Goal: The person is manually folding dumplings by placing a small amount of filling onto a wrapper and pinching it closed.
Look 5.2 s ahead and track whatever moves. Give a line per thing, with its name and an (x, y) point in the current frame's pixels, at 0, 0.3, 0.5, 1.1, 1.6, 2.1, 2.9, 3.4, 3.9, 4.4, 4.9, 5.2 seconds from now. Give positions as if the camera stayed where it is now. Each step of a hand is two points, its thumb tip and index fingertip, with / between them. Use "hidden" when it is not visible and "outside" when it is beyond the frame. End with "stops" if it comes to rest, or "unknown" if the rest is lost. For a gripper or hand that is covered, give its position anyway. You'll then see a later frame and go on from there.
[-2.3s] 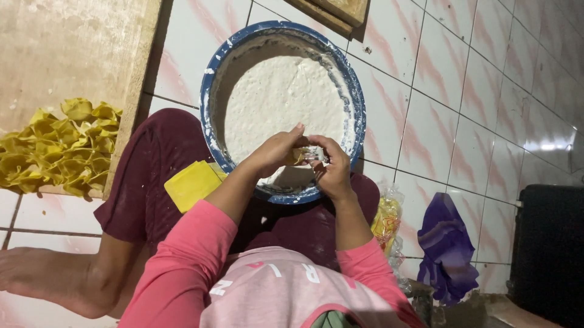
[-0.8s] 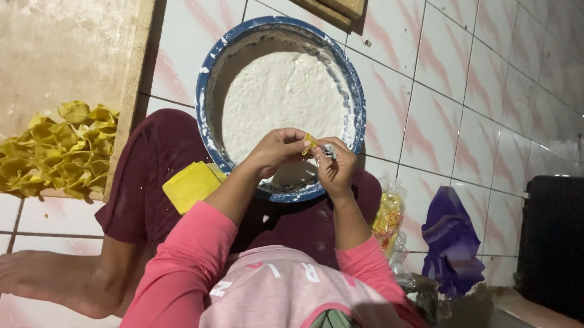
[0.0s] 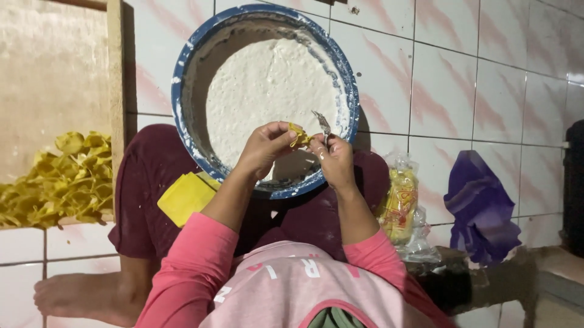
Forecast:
metal fork: (325, 130) (318, 129) (309, 126) (336, 87) (349, 93) (365, 100) hidden hidden hidden (303, 154) (285, 166) (279, 167)
folded yellow dumpling: (299, 137) (299, 137) (295, 135) (278, 129) (275, 128) (274, 129) (274, 130) (274, 129) (271, 128) (212, 135) (5, 220) outside
left hand: (296, 134)/(295, 130) (297, 144)/(297, 136) (296, 144)/(299, 128) (285, 136)/(283, 127) (282, 133)/(281, 126) (282, 134)/(280, 129) (282, 134)/(281, 129) (281, 134)/(280, 128) (279, 131)/(278, 126) (224, 134)/(220, 127) (16, 209)/(6, 209) outside
right hand: (312, 142)/(310, 141) (298, 144)/(302, 140) (297, 140)/(298, 138) (343, 95)/(341, 93) (337, 95)/(335, 101) (345, 101)/(342, 110) (338, 125)/(337, 134) (336, 131)/(334, 137) (339, 148)/(337, 154) (317, 155)/(312, 155) (295, 176)/(291, 168) (291, 178)/(286, 170)

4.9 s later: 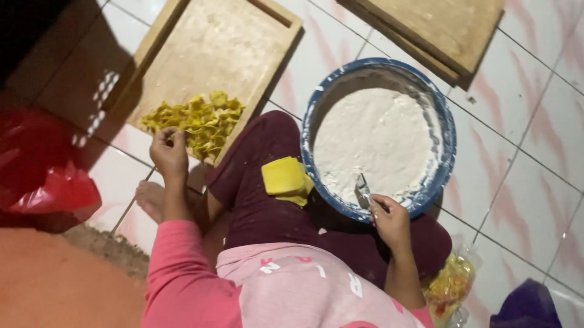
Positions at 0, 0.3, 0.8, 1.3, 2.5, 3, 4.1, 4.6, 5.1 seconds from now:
metal fork: (367, 194) (360, 193) (362, 191) (360, 189) (327, 177) (326, 142) (332, 140) (336, 131) (335, 131)
folded yellow dumpling: (171, 137) (129, 133) (140, 106) (139, 125) stops
yellow dumpling wrapper: hidden hidden hidden hidden (301, 190) (293, 188) (285, 181) (279, 178) (271, 177)
left hand: (180, 133)/(176, 130) (124, 137)/(122, 135) (137, 107)/(131, 105) (189, 118)/(190, 113) (304, 208)/(304, 207) (276, 189)/(279, 193) (281, 179)/(277, 169) (265, 176)/(270, 171) (252, 173)/(261, 166)
right hand: (373, 206)/(371, 198) (367, 207)/(365, 199) (369, 204)/(367, 196) (367, 200)/(365, 191) (334, 183)/(331, 178) (332, 153)/(329, 147) (349, 154)/(337, 145) (350, 147)/(339, 135) (348, 147)/(339, 137)

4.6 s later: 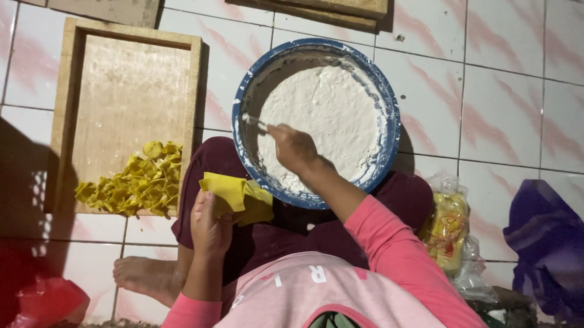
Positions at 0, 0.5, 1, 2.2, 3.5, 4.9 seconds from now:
metal fork: (261, 125) (260, 125) (274, 163) (275, 178) (290, 117) (367, 144)
yellow dumpling wrapper: (224, 191) (219, 192) (220, 190) (218, 189) (245, 168) (319, 143)
left hand: (207, 196)/(213, 188) (198, 197)/(206, 186) (196, 197)/(206, 185) (193, 198)/(203, 187) (231, 168)/(233, 158) (300, 132)/(311, 127)
right hand: (281, 134)/(267, 127) (279, 136)/(267, 129) (296, 167)/(281, 162) (285, 181)/(279, 180) (299, 130)/(296, 127) (350, 157)/(352, 149)

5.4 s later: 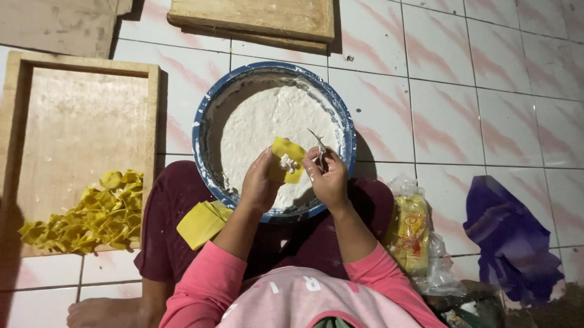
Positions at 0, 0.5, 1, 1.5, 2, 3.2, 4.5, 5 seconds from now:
metal fork: (320, 150) (317, 155) (317, 165) (288, 173) (281, 176) (264, 205) (271, 208) (281, 196)
yellow dumpling wrapper: (288, 160) (288, 167) (283, 179) (259, 195) (253, 195) (243, 203) (250, 206) (251, 203)
yellow dumpling wrapper: hidden hidden (222, 195) (171, 232) stops
left hand: (267, 150)/(279, 142) (270, 156)/(279, 153) (212, 193)/(213, 186) (204, 209)/(209, 190) (234, 197)/(241, 205) (235, 194)/(247, 206) (250, 203)/(253, 195) (245, 204)/(246, 195)
right hand: (302, 159)/(305, 156) (303, 165)/(304, 164) (303, 176)/(303, 173) (277, 185)/(278, 182) (269, 185)/(270, 182) (247, 199)/(249, 195) (249, 207)/(248, 200) (265, 196)/(266, 193)

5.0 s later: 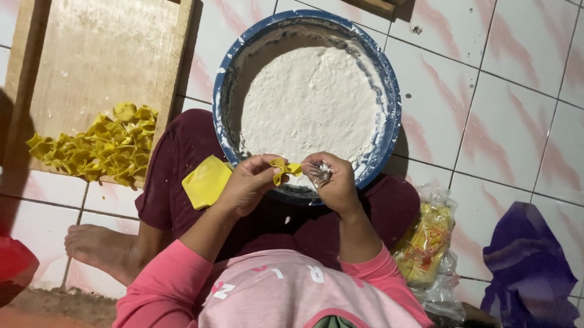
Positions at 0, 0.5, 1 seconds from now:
metal fork: (318, 172) (307, 173) (305, 174)
left hand: (278, 170)/(280, 161) (287, 174)/(292, 158) (290, 178)/(296, 158)
right hand: (302, 168)/(304, 165) (287, 172)/(297, 160) (293, 170)/(295, 164)

